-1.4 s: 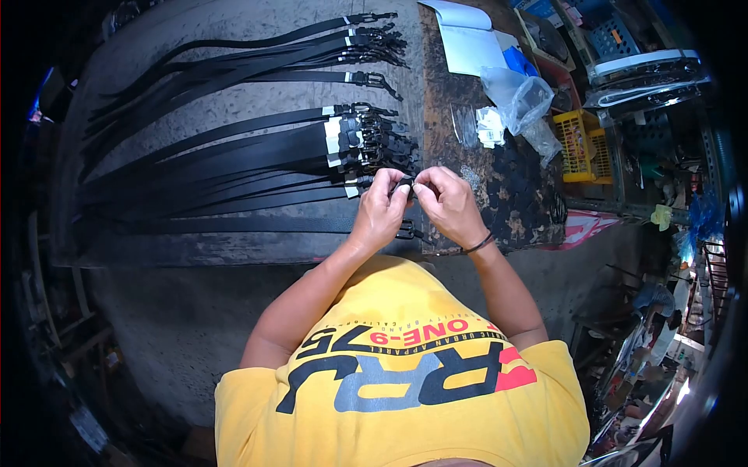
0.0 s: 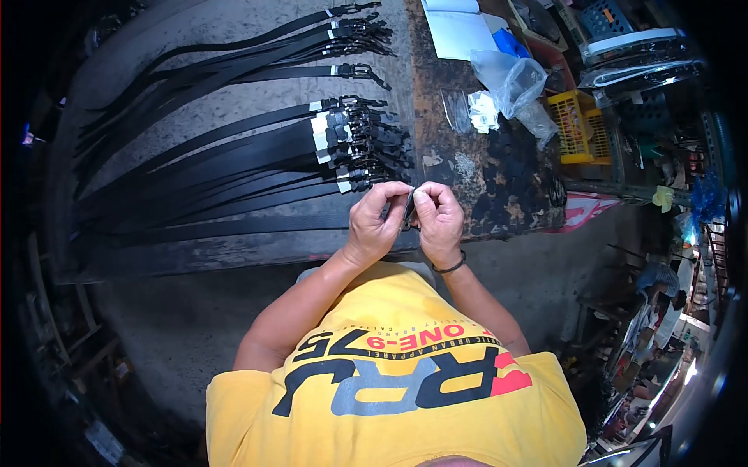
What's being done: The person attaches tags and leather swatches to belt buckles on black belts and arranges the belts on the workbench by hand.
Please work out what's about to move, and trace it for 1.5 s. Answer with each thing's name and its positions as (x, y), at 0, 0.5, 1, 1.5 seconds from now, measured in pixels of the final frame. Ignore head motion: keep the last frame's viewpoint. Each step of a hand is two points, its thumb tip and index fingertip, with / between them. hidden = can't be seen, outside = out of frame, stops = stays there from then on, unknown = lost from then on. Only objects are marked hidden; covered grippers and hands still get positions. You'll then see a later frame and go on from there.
small black leather swatch tag: (410, 202) (414, 195) (406, 183) (399, 223)
left hand: (396, 201)/(404, 190) (403, 200)/(412, 194) (396, 199)/(404, 187) (387, 222)/(398, 209)
right hand: (418, 195)/(416, 192) (418, 191)/(416, 190) (423, 188)/(413, 177) (402, 218)/(398, 216)

